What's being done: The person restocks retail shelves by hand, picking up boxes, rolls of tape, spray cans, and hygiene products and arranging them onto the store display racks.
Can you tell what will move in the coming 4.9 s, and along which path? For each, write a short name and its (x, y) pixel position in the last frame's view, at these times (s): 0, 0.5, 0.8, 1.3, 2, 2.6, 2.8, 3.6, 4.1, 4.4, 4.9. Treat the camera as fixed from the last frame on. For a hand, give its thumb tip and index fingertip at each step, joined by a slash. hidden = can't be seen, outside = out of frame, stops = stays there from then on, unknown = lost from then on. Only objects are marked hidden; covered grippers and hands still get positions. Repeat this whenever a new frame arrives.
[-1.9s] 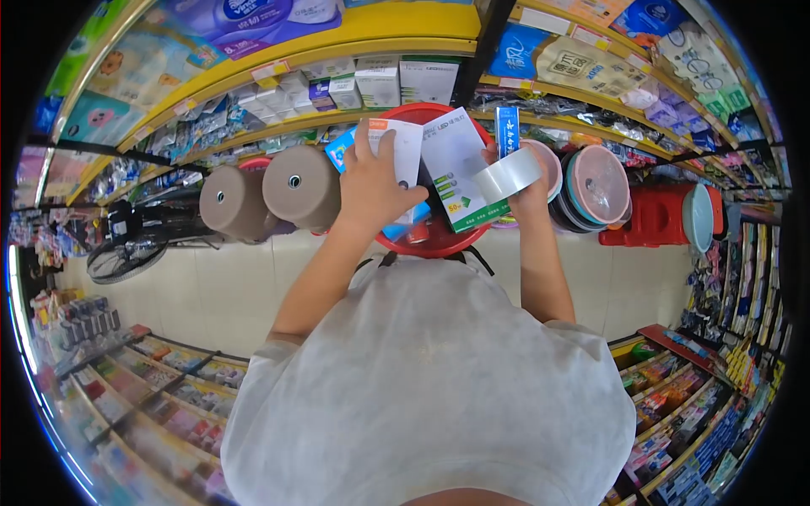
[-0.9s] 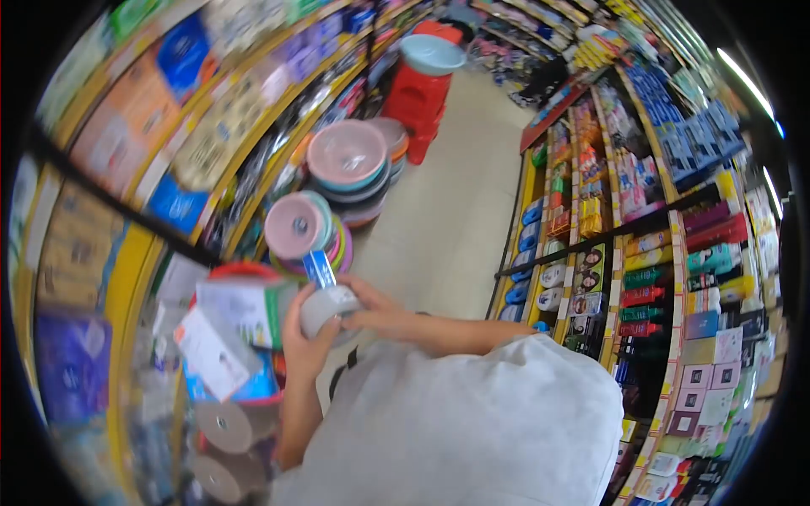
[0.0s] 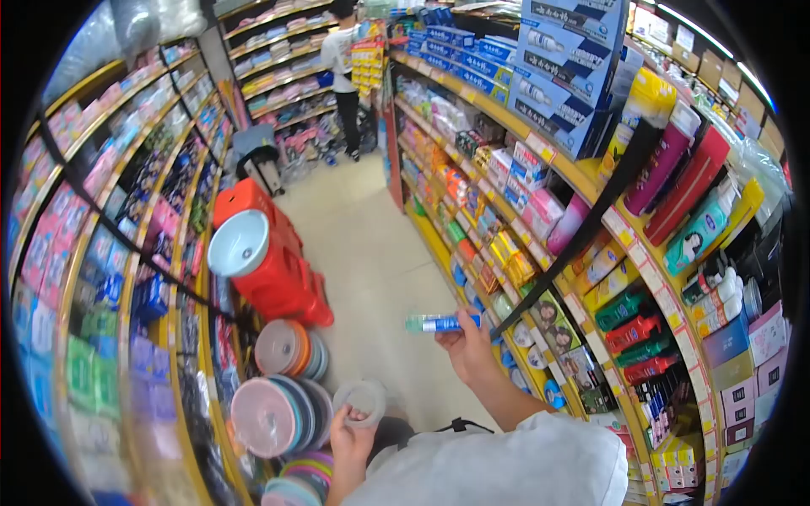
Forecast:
roll of clear tape: (359, 404) (332, 221) (365, 173) (379, 109) (376, 52) (374, 61) (376, 61) (380, 178) (437, 243) (544, 311) outside
blue toothpaste box: (443, 324) (373, 166) (434, 114) (416, 60) (407, 11) (458, 39) hidden hidden hidden hidden hidden
left hand: (344, 408)/(347, 407) (321, 219)/(335, 214) (355, 173)/(371, 173) (371, 114)/(382, 112) (367, 56)/(376, 54) (366, 64)/(375, 64) (368, 63)/(377, 63) (394, 162)/(397, 178) (460, 246)/(453, 259) (547, 288)/(573, 314) outside
right hand: (460, 316)/(458, 314) (396, 175)/(388, 174) (429, 131)/(432, 126) (411, 71)/(412, 70) (405, 18)/(409, 10) (457, 34)/(467, 33) (440, 18)/(448, 14) (383, 185)/(383, 182) (424, 239)/(432, 243) (508, 317)/(517, 332) outside

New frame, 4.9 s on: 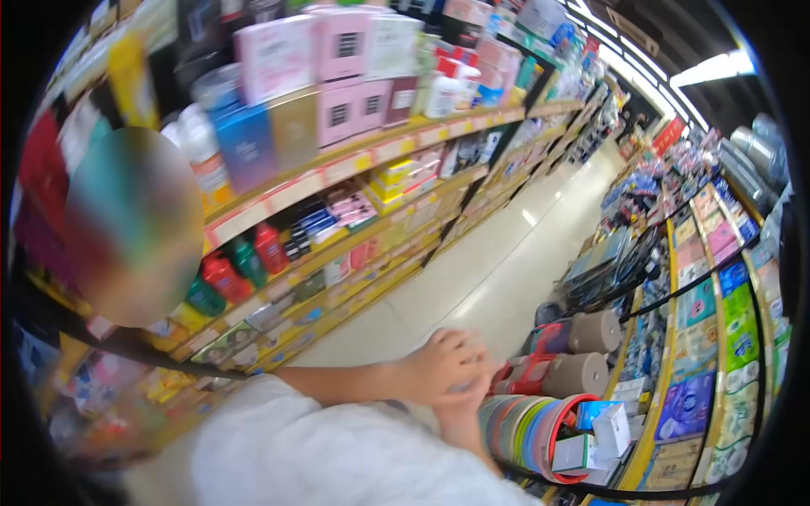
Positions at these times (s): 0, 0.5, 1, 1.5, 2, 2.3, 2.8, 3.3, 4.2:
roll of clear tape: (461, 379) (538, 211) (642, 171) (633, 157) (620, 132) (624, 125) (626, 129) (615, 118) (609, 86)
left hand: (469, 393)/(500, 363) (552, 213)/(538, 181) (641, 192)/(641, 167) (643, 157)/(642, 148) (626, 138)/(624, 130) (627, 130)/(627, 124) (632, 138)/(632, 135) (616, 118)/(617, 116) (613, 98)/(613, 92)
right hand: (490, 355)/(465, 329) (561, 223)/(571, 183) (645, 171)/(648, 171) (628, 158)/(627, 144) (627, 143)/(625, 134) (627, 133)/(627, 131) (631, 133)/(632, 125) (616, 121)/(617, 117) (615, 93)/(616, 91)

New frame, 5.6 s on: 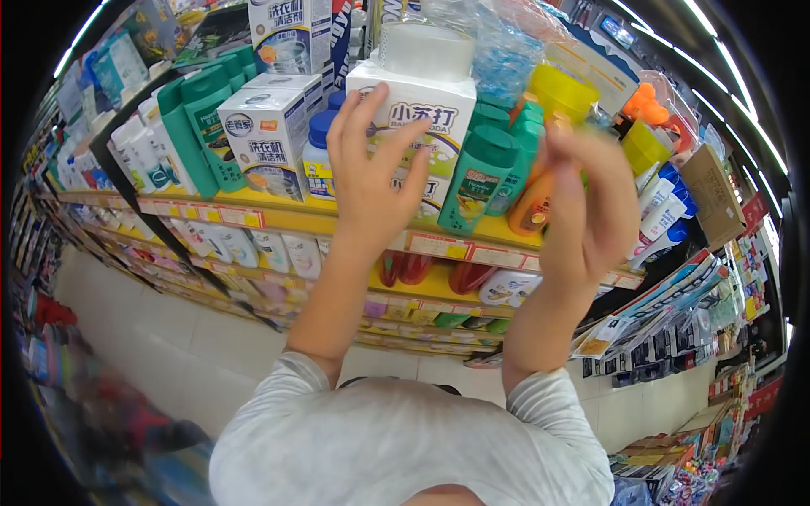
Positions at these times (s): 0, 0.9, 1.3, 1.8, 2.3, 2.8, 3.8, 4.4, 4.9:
left hand: (421, 151)/(424, 123) (428, 376)/(409, 317) (300, 380)/(242, 316) (77, 386)/(71, 350) (58, 357)/(52, 333) (42, 283)/(42, 271) unknown
right hand: (556, 162)/(553, 136) (399, 340)/(394, 340) (296, 435)/(269, 354) (132, 440)/(96, 397) (82, 393)/(64, 358) (54, 306)/(45, 290) unknown

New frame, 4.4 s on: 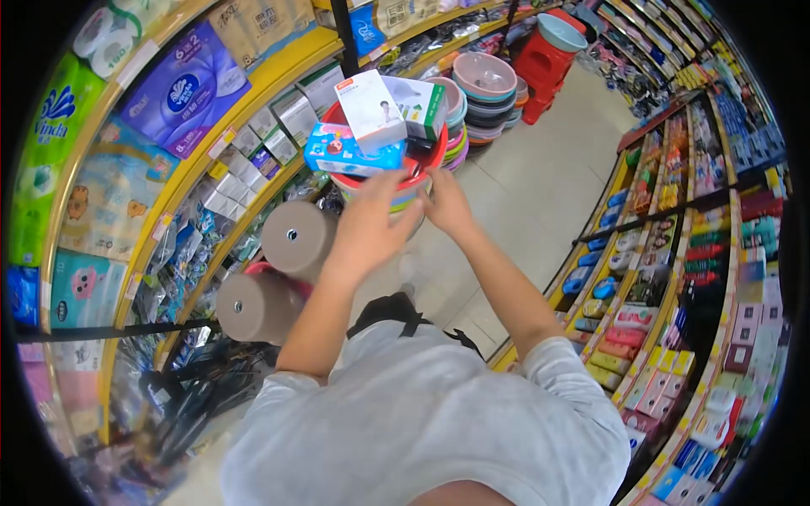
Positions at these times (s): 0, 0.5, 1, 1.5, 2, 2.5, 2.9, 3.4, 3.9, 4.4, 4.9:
orange air freshener can: hidden hidden (418, 156) (477, 160) (531, 173) (586, 110) (592, 156) (649, 217) (716, 267) (713, 190) (725, 164)
white box with orange label: (370, 110) (362, 98) (367, 93) (383, 98) (417, 100) (417, 100) (417, 100) (417, 100) hidden hidden hidden
left hand: (420, 209)/(404, 173) (417, 116)/(411, 92) (409, 114)/(410, 101) (418, 116)/(415, 108) (468, 129)/(467, 129) (601, 107)/(604, 101) (630, 160)/(635, 138) (684, 228)/(693, 212) (713, 287)/(717, 269) (716, 201)/(717, 195) (724, 159)/(728, 162)
right hand: (422, 188)/(431, 162) (401, 173)/(407, 163) (434, 170)/(435, 154) (507, 185)/(512, 174) (545, 194)/(540, 205) (568, 179)/(544, 168) (600, 176)/(619, 146) (638, 207)/(652, 202) (670, 257)/(680, 257) (686, 187)/(696, 190) (702, 154)/(714, 166)

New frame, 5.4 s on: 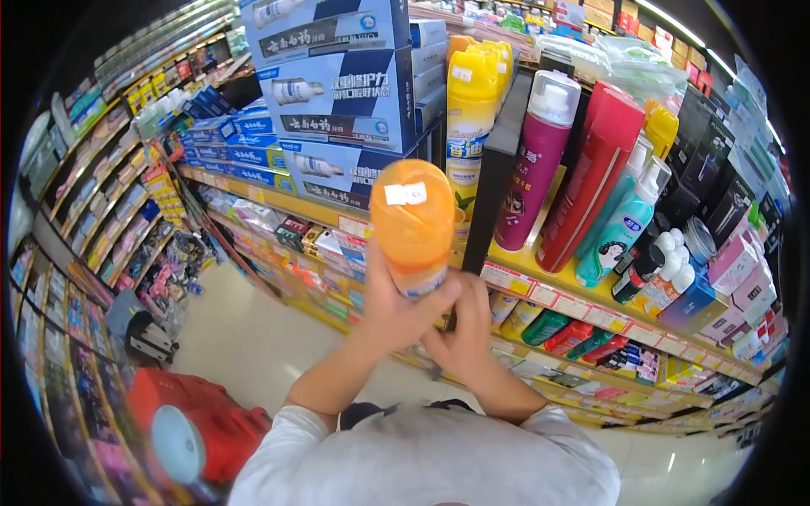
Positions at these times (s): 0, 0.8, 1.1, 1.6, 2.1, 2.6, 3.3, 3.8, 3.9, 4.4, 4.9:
orange air freshener can: (414, 234) (445, 118) (436, 110) (435, 125) (434, 126) (440, 115) (432, 103) (442, 110) stops
left hand: (448, 287)/(410, 228) (400, 178)/(386, 136) (408, 183)/(406, 144) (407, 187)/(409, 144) (408, 189)/(409, 142) (410, 186)/(407, 143) (415, 186)/(414, 131) (429, 193)/(429, 141) (434, 194)/(438, 147) (430, 199)/(428, 194) (400, 258)/(404, 250)
right hand: (421, 313)/(447, 266) (416, 215)/(437, 178) (421, 201)/(428, 167) (420, 218)/(430, 191) (423, 221)/(429, 219) (416, 214)/(421, 201) (414, 215)/(426, 176) (413, 219)/(434, 198) (416, 219)/(437, 200) (408, 219)/(415, 201) (385, 267)/(398, 253)

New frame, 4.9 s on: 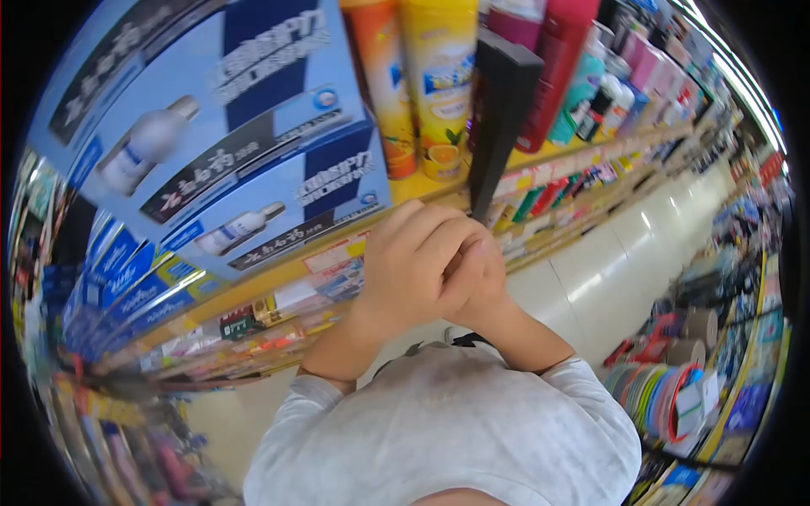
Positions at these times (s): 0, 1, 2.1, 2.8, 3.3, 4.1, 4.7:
black spray can: hidden hidden hidden (693, 397) (673, 409) (693, 404) (733, 369)
white and green LED bulb box: hidden (686, 412) (686, 412) (689, 419) (694, 430) (692, 437) (693, 428)
left hand: (472, 243)/(471, 231) (686, 394)/(690, 373) (705, 383)/(705, 381) (689, 394)/(689, 398) (667, 410)/(676, 403) (695, 400)/(688, 401) (735, 372)/(731, 369)
right hand: (424, 265)/(429, 241) (680, 369)/(703, 357) (696, 410)/(694, 423) (698, 425)/(684, 438) (698, 443)/(689, 443) (694, 451)/(688, 447) (696, 436)/(689, 444)

